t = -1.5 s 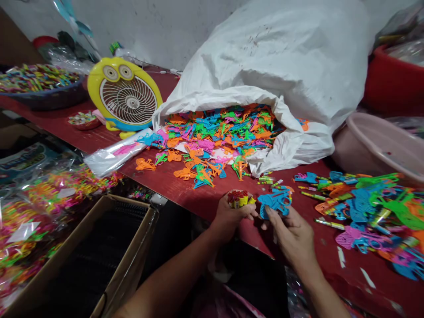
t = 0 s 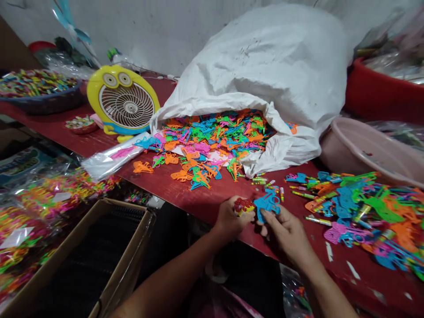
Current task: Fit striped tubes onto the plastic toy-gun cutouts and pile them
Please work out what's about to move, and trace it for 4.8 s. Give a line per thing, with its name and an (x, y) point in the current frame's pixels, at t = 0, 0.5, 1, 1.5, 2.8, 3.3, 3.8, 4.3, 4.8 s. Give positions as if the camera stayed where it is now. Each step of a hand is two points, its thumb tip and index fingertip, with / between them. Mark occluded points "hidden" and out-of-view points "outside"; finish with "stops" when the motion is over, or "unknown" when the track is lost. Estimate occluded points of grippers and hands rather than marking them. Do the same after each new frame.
bunch of striped tubes: (243, 207) (217, 193) (212, 193) (232, 198) (210, 192) (212, 192) (224, 189) (230, 193) (234, 197)
green toy-gun cutout: (234, 168) (234, 168) (231, 176) (257, 202) hidden hidden hidden hidden hidden
blue and orange toy-gun cutout: hidden hidden hidden hidden hidden (216, 170) (237, 184) (264, 192) (261, 194)
left hand: (257, 214)/(250, 210) (231, 194)/(224, 193) (228, 191)/(222, 194) (251, 203)/(243, 204) (225, 191)/(222, 188) (226, 191)/(219, 191) (236, 189)/(230, 189) (247, 197)/(241, 194) (249, 200)/(244, 196)
right hand: (262, 210)/(261, 220) (315, 186)/(316, 175) (236, 178)/(231, 174) (261, 202)/(258, 210) unknown

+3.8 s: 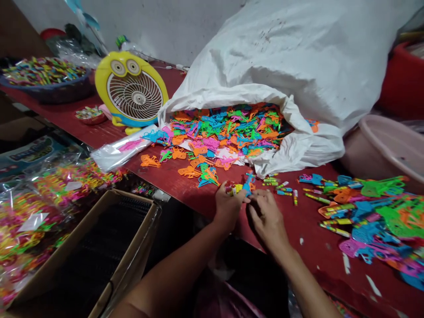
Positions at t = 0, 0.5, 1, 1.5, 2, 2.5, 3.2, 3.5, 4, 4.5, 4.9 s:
bunch of striped tubes: (234, 189) (241, 194) (245, 198) (245, 199) (248, 201) (224, 188) (223, 187) (233, 186) (237, 188) (238, 190) (245, 198)
blue and orange toy-gun cutout: (248, 185) (278, 195) (275, 197) (272, 197) (269, 192) hidden hidden hidden hidden hidden hidden
orange and pink toy-gun cutout: hidden hidden hidden hidden hidden hidden (240, 181) (252, 195) (252, 197) (263, 196) (264, 211)
left hand: (248, 190)/(241, 189) (260, 199)/(252, 196) (262, 203)/(256, 197) (258, 204)/(251, 202) (259, 206)/(254, 206) (239, 190)/(235, 185) (237, 184)/(232, 189) (247, 186)/(241, 190) (250, 188)/(245, 191) (249, 193)/(244, 194) (254, 201)/(248, 204)
right hand: (251, 204)/(248, 202) (271, 201)/(268, 204) (269, 204)/(267, 205) (264, 205)/(263, 210) (264, 197)/(263, 207) (318, 182)/(322, 173) (255, 190)/(251, 189) (260, 199)/(256, 193) (253, 199)/(253, 186) (258, 201)/(259, 193) (267, 213)/(269, 216)

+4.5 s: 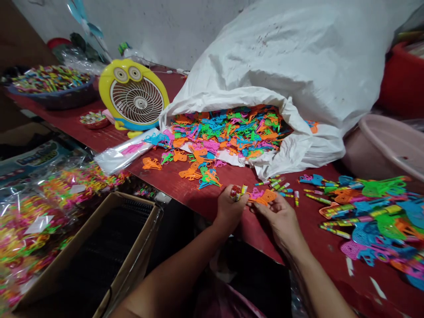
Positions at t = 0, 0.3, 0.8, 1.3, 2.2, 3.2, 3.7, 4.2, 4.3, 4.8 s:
bunch of striped tubes: (238, 192) (245, 199) (253, 201) (254, 206) (228, 203) (230, 193) (242, 193) (256, 205) (260, 207) (257, 202)
orange and pink toy-gun cutout: (262, 197) (263, 212) (285, 200) (282, 198) (373, 190) hidden hidden hidden hidden hidden
green and orange toy-gun cutout: (209, 177) (209, 177) (209, 177) (209, 177) (209, 177) (258, 182) (262, 209) (308, 201) (304, 202) (278, 207)
left hand: (249, 194)/(244, 196) (254, 203)/(248, 205) (263, 205)/(259, 205) (264, 209)/(261, 210) (240, 203)/(236, 198) (242, 190)/(238, 192) (256, 196)/(250, 197) (272, 208)/(267, 208) (275, 210)/(270, 209) (273, 209)/(265, 205)
right hand: (258, 203)/(260, 195) (268, 214)/(269, 217) (285, 207)/(284, 204) (281, 210)/(280, 204) (282, 182)/(282, 166) (264, 189)/(258, 182) (279, 196)/(269, 192) (307, 204)/(311, 200) (305, 204)/(308, 198) (275, 213)/(273, 211)

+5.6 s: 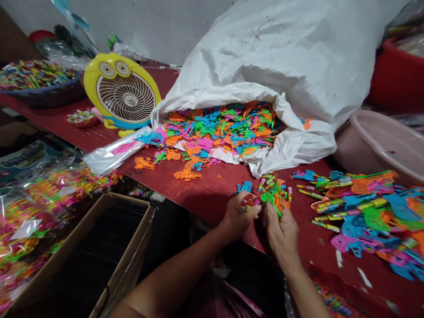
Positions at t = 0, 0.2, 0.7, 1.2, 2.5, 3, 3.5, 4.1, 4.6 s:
bunch of striped tubes: (250, 202) (249, 202) (255, 208) (243, 200) (244, 198) (244, 199) (245, 201) (253, 209) (229, 186)
green and orange toy-gun cutout: (276, 197) (277, 199) (276, 201) (338, 190) hidden hidden hidden hidden hidden
blue toy-gun cutout: (244, 187) (244, 187) (244, 187) (244, 187) (278, 191) (272, 196) (274, 198) (277, 202) hidden
left hand: (262, 207)/(257, 206) (262, 207)/(256, 205) (261, 211)/(258, 212) (259, 203)/(256, 197) (259, 201)/(254, 197) (259, 201)/(256, 205) (262, 204)/(258, 208) (268, 213)/(265, 211) (240, 188)/(236, 183)
right hand: (268, 206)/(264, 212) (269, 208)/(266, 215) (270, 208)/(266, 216) (325, 192)/(321, 208) (275, 201)/(280, 194) (269, 206)/(269, 200) (272, 209)/(270, 203) (271, 211)/(267, 208) (386, 184)/(398, 169)

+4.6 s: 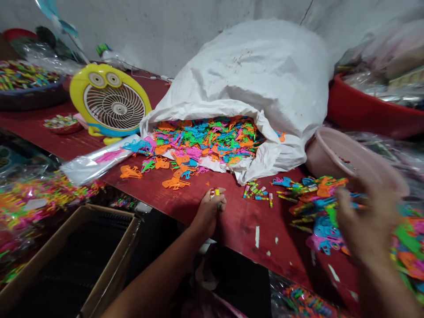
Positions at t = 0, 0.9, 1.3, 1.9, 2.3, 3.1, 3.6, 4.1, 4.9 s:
bunch of striped tubes: (216, 193) (230, 198) (233, 197) (223, 192) (214, 190) (214, 189) (214, 188) (220, 204) (212, 188)
small cluster of striped tubes: (256, 192) (243, 194) (240, 194) (237, 192) (228, 184) (224, 177) hidden hidden hidden
left hand: (225, 195)/(223, 191) (239, 200)/(235, 198) (242, 198)/(237, 201) (235, 192)/(228, 193) (226, 190)/(220, 193) unknown
right hand: (338, 188)/(345, 176) (255, 205)/(252, 200) unknown

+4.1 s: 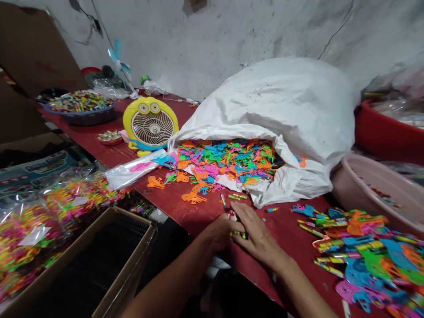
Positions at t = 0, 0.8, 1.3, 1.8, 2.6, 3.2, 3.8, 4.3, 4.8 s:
bunch of striped tubes: (237, 225) (229, 207) (227, 207) (235, 218) (242, 224) (242, 224) (244, 227) (244, 228) (248, 233)
green and orange toy-gun cutout: hidden (252, 181) (251, 188) (257, 222) (257, 235) (257, 241) (269, 233) stops
left hand: (249, 231)/(252, 225) (239, 212)/(239, 214) (239, 212)/(237, 211) (251, 220)/(246, 221) (256, 233)/(249, 231) (259, 235)/(250, 232) (259, 235)/(253, 232) (258, 235)/(252, 235) (256, 238)/(257, 233)
right hand: (236, 232)/(232, 205) (256, 185)/(249, 177) (252, 189)/(254, 183) (259, 219)/(256, 222) (265, 232)/(260, 223) (258, 245)/(257, 229) (268, 240)/(268, 241) (268, 238)/(268, 239) (266, 235)/(269, 245)

